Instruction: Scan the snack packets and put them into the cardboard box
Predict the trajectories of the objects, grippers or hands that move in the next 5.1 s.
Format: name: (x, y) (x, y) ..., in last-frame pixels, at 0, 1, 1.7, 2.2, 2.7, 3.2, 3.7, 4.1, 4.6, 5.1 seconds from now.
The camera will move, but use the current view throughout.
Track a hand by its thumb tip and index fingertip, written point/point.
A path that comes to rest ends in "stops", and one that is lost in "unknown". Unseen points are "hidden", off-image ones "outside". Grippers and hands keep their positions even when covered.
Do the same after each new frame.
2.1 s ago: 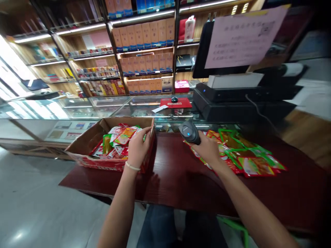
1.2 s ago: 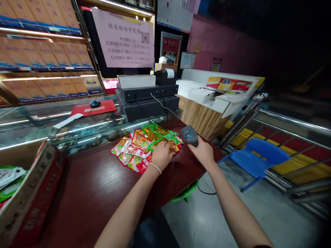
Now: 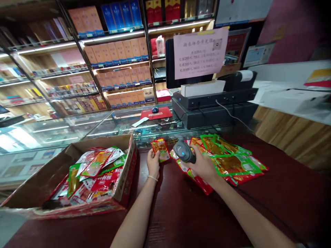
black handheld barcode scanner: (184, 152) (182, 159) (184, 150) (168, 152) (213, 151) (272, 153) (269, 149) (207, 141) (188, 155) (184, 161)
small red-edged orange snack packet: (160, 149) (161, 151) (147, 150) (108, 171) (112, 181) stops
long green snack packet: (233, 165) (233, 165) (233, 165) (233, 165) (233, 165) (233, 165) (214, 145) (169, 152) (158, 150) (156, 150)
left hand: (159, 151)/(157, 149) (159, 152)/(158, 149) (143, 152)/(139, 140) (103, 165)/(106, 157) (177, 159)/(179, 154) (242, 169)/(242, 161) (226, 158)/(224, 148) (167, 151)/(172, 152) (160, 152)/(158, 150) (158, 152)/(156, 154)
right hand: (186, 160)/(189, 147) (188, 167)/(187, 158) (184, 160)/(188, 151) (172, 161)/(174, 153) (214, 161)/(219, 155) (274, 165)/(279, 162) (268, 162)/(275, 159) (207, 151)/(212, 146) (193, 162)/(193, 152) (189, 169)/(188, 156)

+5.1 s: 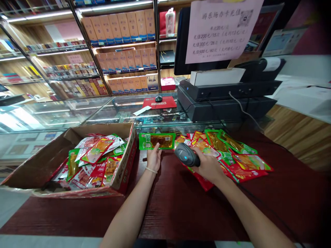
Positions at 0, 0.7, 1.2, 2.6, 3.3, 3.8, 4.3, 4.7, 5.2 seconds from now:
black handheld barcode scanner: (186, 155) (191, 146) (186, 144) (250, 156) (195, 142) (189, 154) (191, 154) (188, 150) (174, 143)
long green snack packet: (157, 141) (155, 141) (113, 127) (95, 148) (95, 148) (95, 148) (95, 148) (95, 148) hidden
long red snack packet: (204, 182) (204, 182) (204, 182) (218, 172) (166, 142) (169, 138) (169, 139) (165, 129) (97, 143)
left hand: (160, 144)/(158, 145) (159, 141)/(155, 140) (101, 144)/(105, 129) (224, 184)/(220, 171) (171, 145)/(167, 141) (167, 145)/(167, 139) (169, 145)/(168, 139) (163, 139)/(160, 129) (87, 150)/(84, 136)
right hand: (191, 163)/(191, 150) (195, 156)/(196, 147) (185, 154)/(190, 145) (251, 168)/(256, 160) (195, 151)/(201, 139) (194, 162)/(194, 149) (195, 163)/(195, 150) (191, 158)/(191, 148) (174, 153)/(178, 147)

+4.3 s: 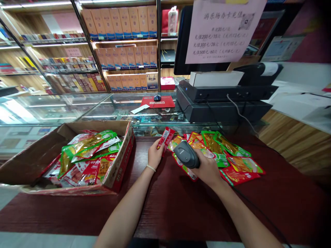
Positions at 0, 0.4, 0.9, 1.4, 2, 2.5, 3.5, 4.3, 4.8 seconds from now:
black handheld barcode scanner: (186, 154) (184, 150) (170, 143) (188, 141) (273, 159) (309, 172) (180, 151) (178, 156) (180, 144)
long red snack packet: (165, 138) (162, 128) (92, 140) (81, 155) stops
small red-edged orange snack packet: (246, 165) (246, 165) (246, 165) (246, 165) (246, 165) (258, 169) (154, 139) (154, 140) (119, 119)
left hand: (165, 144)/(165, 139) (159, 138)/(157, 128) (80, 147)/(77, 132) (133, 145)/(137, 136) (237, 167)/(237, 159) (256, 175)/(251, 171) (157, 142)/(154, 137) (157, 141)/(153, 135) (109, 139)/(113, 126)
right hand: (190, 163)/(190, 151) (186, 158)/(187, 148) (169, 153)/(174, 147) (186, 151)/(193, 144) (272, 171)/(280, 167) (306, 184)/(315, 184) (185, 158)/(186, 145) (183, 164)/(182, 153) (181, 155)/(183, 144)

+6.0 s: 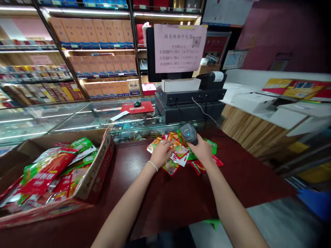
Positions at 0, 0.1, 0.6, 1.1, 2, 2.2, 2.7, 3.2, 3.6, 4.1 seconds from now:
black handheld barcode scanner: (189, 134) (192, 133) (193, 134) (170, 149) (166, 150) (170, 146) (142, 142) (156, 137) (181, 135) (186, 135)
small red-edged orange snack packet: (177, 148) (177, 148) (173, 144) (141, 142) (143, 142) (145, 143) (74, 147) (67, 175) stops
left hand: (173, 150)/(175, 145) (179, 154)/(179, 145) (171, 150)/(174, 143) (141, 143)/(141, 142) (145, 144)/(142, 140) (145, 144)/(141, 141) (62, 159)/(63, 143) (114, 152)/(119, 144) (168, 152)/(172, 147) (174, 157)/(171, 153)
right hand: (188, 141)/(193, 138) (191, 141)/(195, 138) (191, 142)/(196, 139) (172, 156)/(173, 143) (170, 158)/(169, 149) (170, 153)/(174, 146) (142, 152)/(147, 144) (155, 146)/(159, 140) (181, 143)/(186, 140) (185, 143)/(190, 140)

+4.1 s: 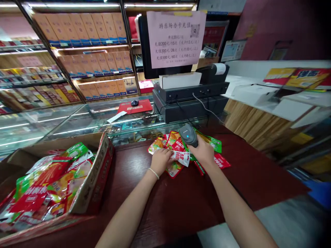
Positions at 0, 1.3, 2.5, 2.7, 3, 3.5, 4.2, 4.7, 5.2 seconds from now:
black handheld barcode scanner: (188, 135) (167, 159) (130, 148) (119, 153) (129, 151) (194, 148) (250, 156) (200, 137) (161, 153)
white and red snack packet: (180, 157) (135, 147) (26, 151) (41, 168) (4, 206) stops
long red snack packet: (220, 161) (220, 161) (220, 161) (220, 161) (220, 161) (219, 162) (217, 162) (152, 143) (135, 146)
left hand: (176, 159)/(173, 154) (138, 148)/(136, 146) (16, 173)/(17, 159) (43, 179)/(47, 165) (56, 175)/(62, 163) (158, 161)/(159, 153) (220, 173)/(217, 169) (147, 146)/(151, 146) (140, 149)/(138, 151)
right hand: (187, 143)/(193, 140) (171, 167)/(170, 153) (132, 160)/(136, 148) (121, 165)/(125, 152) (131, 162)/(135, 151) (195, 159)/(199, 150) (251, 168)/(255, 162) (197, 148)/(203, 141) (165, 161)/(165, 149)

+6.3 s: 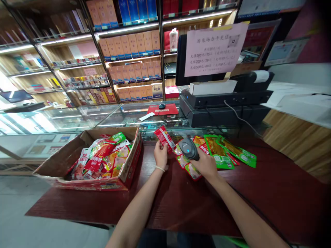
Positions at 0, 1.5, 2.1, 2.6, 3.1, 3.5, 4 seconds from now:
black handheld barcode scanner: (188, 148) (211, 139) (212, 140) (195, 148) (188, 153) (189, 152) (194, 148)
long red snack packet: (165, 138) (117, 153) stops
small red-edged orange snack packet: (195, 159) (195, 159) (195, 160) (165, 144) (167, 144) (168, 145) (162, 133)
left hand: (168, 144)/(166, 141) (196, 158)/(196, 157) (197, 169)/(191, 162) (168, 148)/(166, 144) (170, 149)/(169, 145) (171, 149)/(168, 144) (160, 138)/(159, 131)
right hand: (191, 157)/(193, 149) (211, 148)/(216, 144) (211, 148)/(217, 144) (194, 156)/(198, 146) (189, 161)/(189, 150) (190, 160)/(190, 150) (192, 156)/(195, 149)

